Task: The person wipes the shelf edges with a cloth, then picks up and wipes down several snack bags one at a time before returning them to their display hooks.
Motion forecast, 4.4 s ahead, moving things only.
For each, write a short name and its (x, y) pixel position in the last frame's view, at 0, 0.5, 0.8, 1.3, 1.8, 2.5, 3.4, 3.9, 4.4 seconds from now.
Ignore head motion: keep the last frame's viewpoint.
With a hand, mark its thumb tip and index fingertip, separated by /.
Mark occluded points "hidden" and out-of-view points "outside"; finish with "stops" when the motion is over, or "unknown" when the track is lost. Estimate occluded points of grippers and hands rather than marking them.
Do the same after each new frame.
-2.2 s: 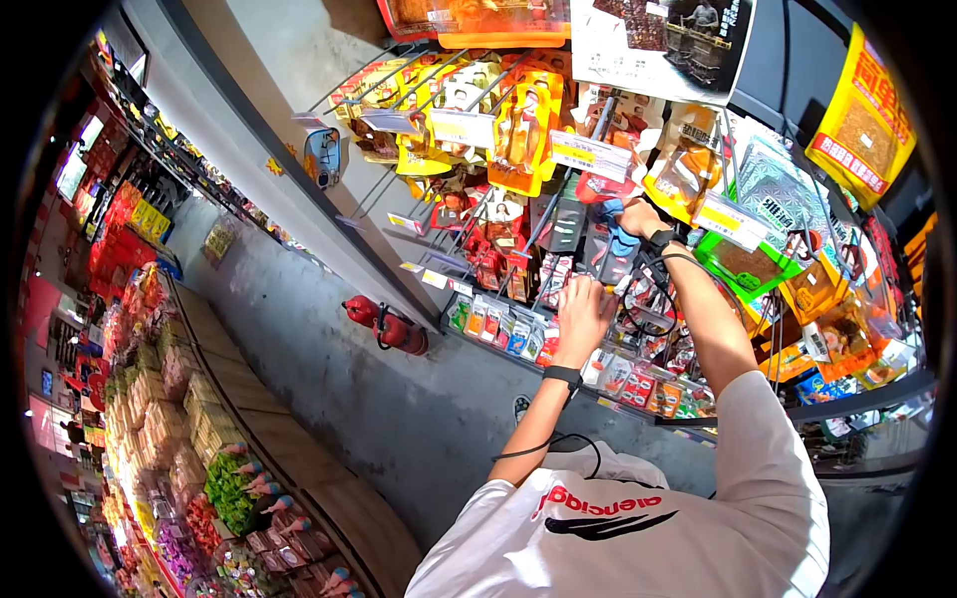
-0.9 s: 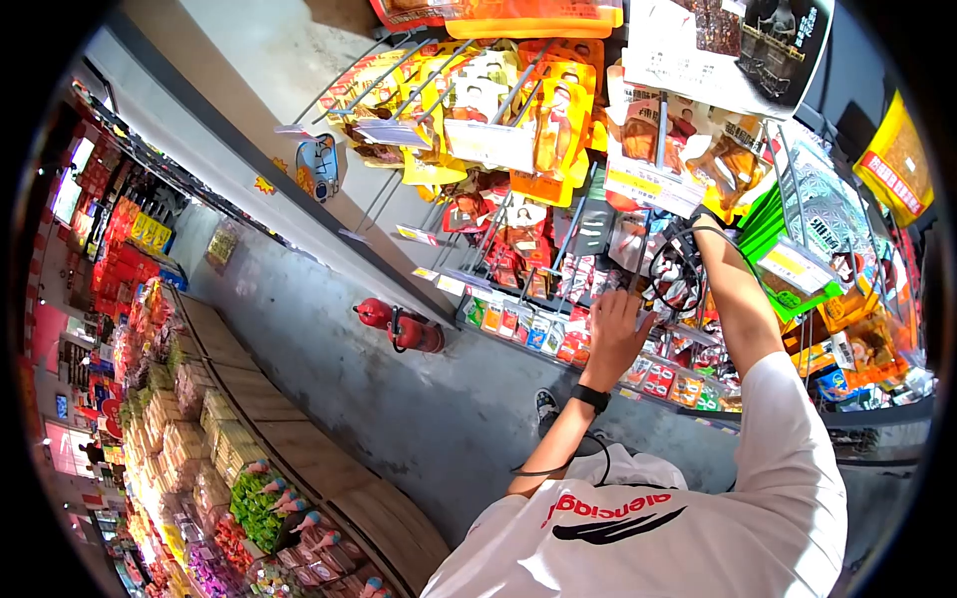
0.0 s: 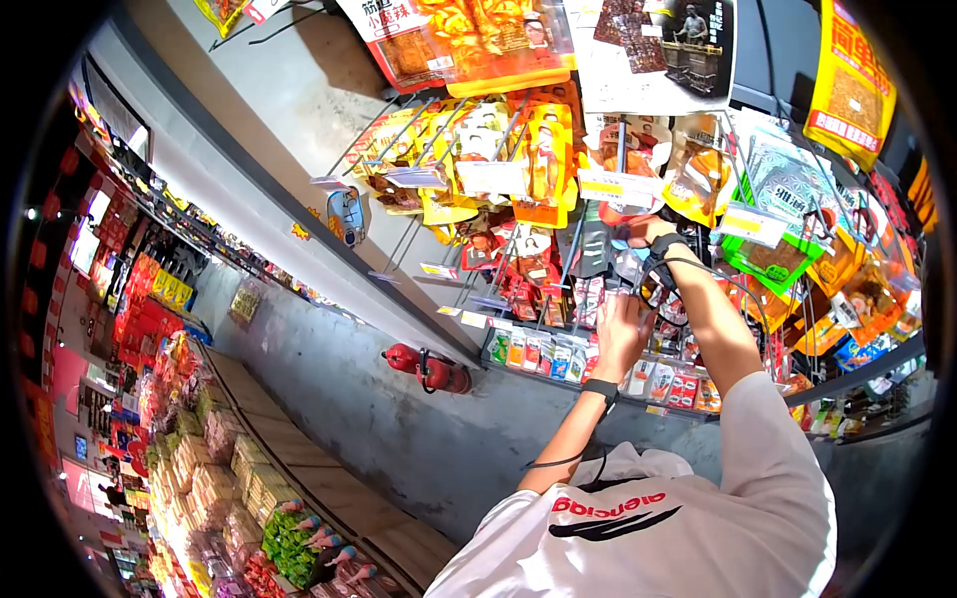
blue cleaning cloth: (628, 248) (633, 287) (610, 273) (561, 251) (581, 239) hidden hidden (580, 242) (557, 258)
left hand: (652, 309)/(640, 305) (648, 314)/(639, 304) (629, 308)/(623, 292) (579, 277)/(572, 280) (581, 281)/(570, 286) (578, 287)/(569, 290) (577, 282)/(569, 290) (583, 286)/(569, 289) (571, 308)/(569, 287)
right hand: (623, 232)/(630, 226) (632, 286)/(628, 275) (608, 273)/(596, 255) (568, 245)/(567, 235) (577, 217)/(576, 212) (584, 189)/(591, 176) (589, 183)/(596, 174) (580, 198)/(586, 189) (569, 253)/(567, 245)

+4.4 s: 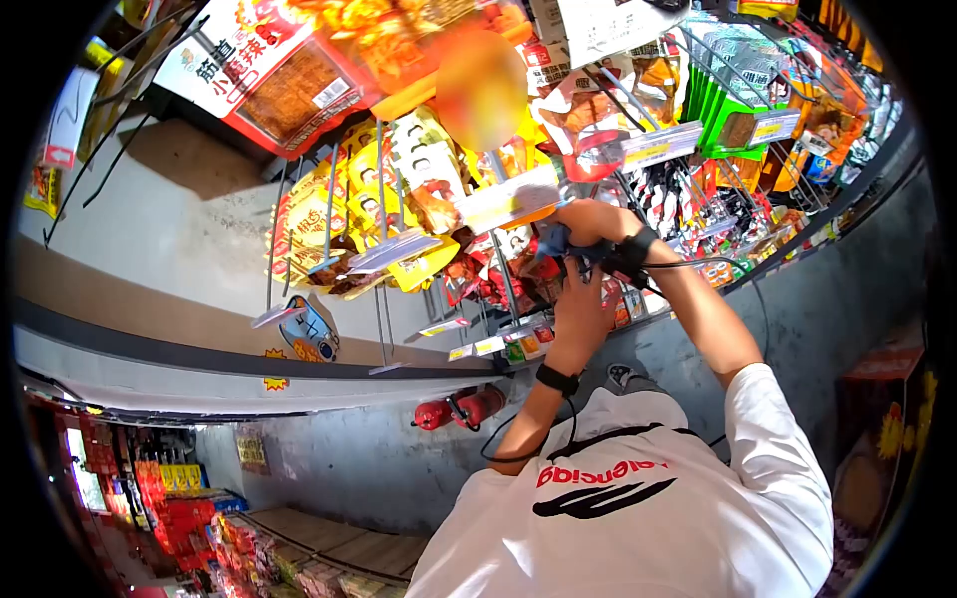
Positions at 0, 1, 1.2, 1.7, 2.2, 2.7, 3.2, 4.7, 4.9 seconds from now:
blue cleaning cloth: (559, 244) (507, 300) (498, 260) (493, 259) (487, 258) (482, 257) (530, 312) (388, 320) (388, 302)
yellow snack bag: (414, 248) (414, 248) (414, 248) (414, 248) (414, 248) (414, 248) (414, 248) (368, 277) (370, 278)
left hand: (611, 287)/(596, 267) (531, 337)/(522, 323) (525, 335)/(520, 321) (524, 335)/(518, 325) (534, 334)/(522, 323) (533, 333)/(524, 321) (534, 336)/(517, 323) (374, 292)/(385, 269) (371, 292)/(385, 267)
right hand: (569, 232)/(559, 224) (515, 298)/(500, 281) (502, 250)/(488, 233) (489, 220)/(485, 212) (480, 200)/(478, 190) (489, 243)/(489, 236) (541, 312)/(518, 306) (426, 333)/(376, 315) (427, 315)/(383, 289)

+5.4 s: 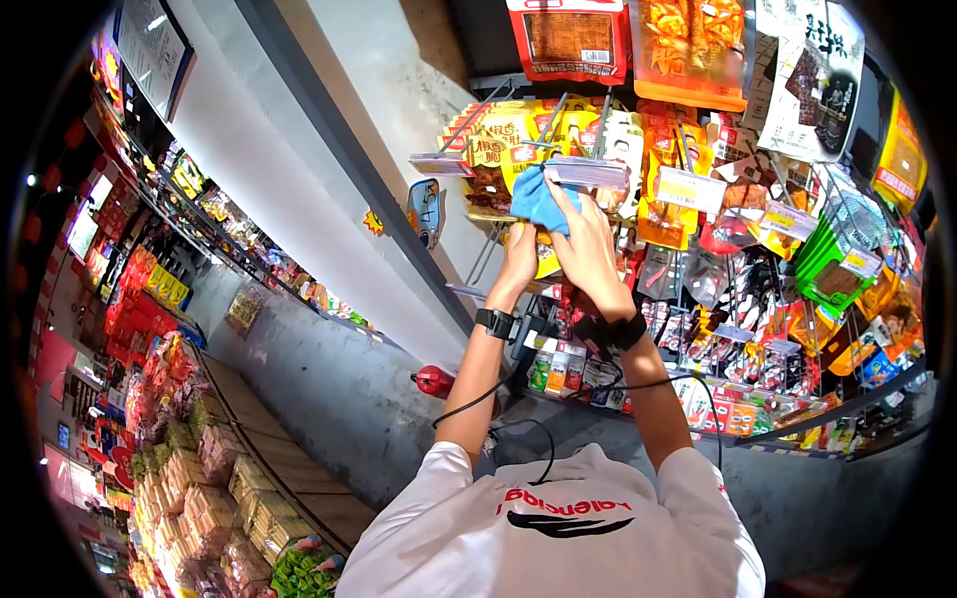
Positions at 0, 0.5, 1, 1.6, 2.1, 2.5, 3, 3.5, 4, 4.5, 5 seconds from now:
blue cleaning cloth: (541, 200) (548, 221) (538, 200) (545, 211) (539, 200) (547, 226) (554, 250) (585, 277) (584, 226) (595, 232) (578, 261)
yellow snack bag: (538, 218) (539, 203) (532, 198) (532, 193) (529, 190) (530, 192) (535, 196) (543, 207) stops
left hand: (526, 204)/(542, 197) (530, 215)/(543, 205) (519, 215)/(534, 201) (522, 218)/(535, 205) (522, 215)/(534, 201) (514, 214)/(546, 207) (512, 213)/(544, 207) (536, 216)/(539, 205) (527, 214)/(533, 205) (540, 218)/(545, 212) (536, 219)/(530, 215)
right hand: (562, 225)/(558, 182) (557, 257)/(549, 209) (542, 218)/(549, 183) (547, 238)/(555, 204) (543, 221)/(555, 188) (545, 258)/(547, 218) (548, 285)/(548, 243) (590, 279)/(594, 259) (586, 209)/(569, 201) (593, 221)/(577, 213) (586, 243)/(570, 230)

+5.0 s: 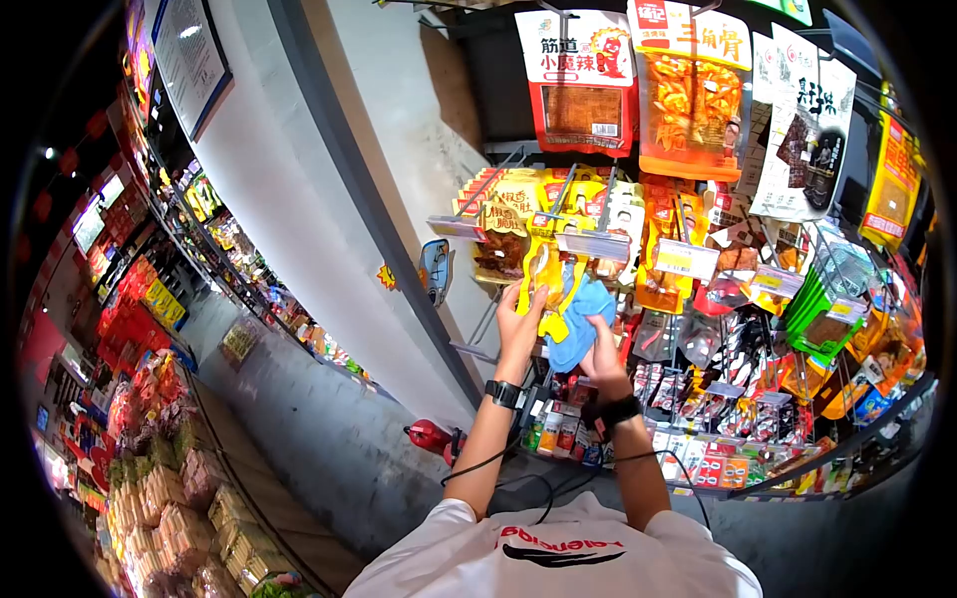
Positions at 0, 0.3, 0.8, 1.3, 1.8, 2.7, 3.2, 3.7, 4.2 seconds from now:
blue cleaning cloth: (579, 324) (576, 321) (586, 337) (637, 333) (663, 332) (659, 332) (644, 302) (633, 341) (597, 373)
yellow snack bag: (552, 280) (551, 277) (555, 278) (553, 254) stops
white snack bag: (622, 230) (622, 230) (622, 230) (622, 230) (616, 249) (614, 274) (601, 305) (593, 331) (556, 343)
left hand: (543, 284)/(537, 279) (554, 287)/(541, 275) (563, 284)/(554, 272) (561, 260)/(540, 244) (617, 268)/(598, 264) (617, 284)/(609, 273) (594, 306)/(596, 300) (589, 314)/(575, 304) (550, 338)/(560, 341)
right hand: (587, 307)/(573, 295) (590, 301)/(566, 289) (583, 344)/(583, 323) (651, 324)/(649, 306) (691, 315)/(679, 301) (673, 316)/(679, 302) (652, 298)/(637, 283) (624, 340)/(614, 330) (570, 396)/(585, 360)

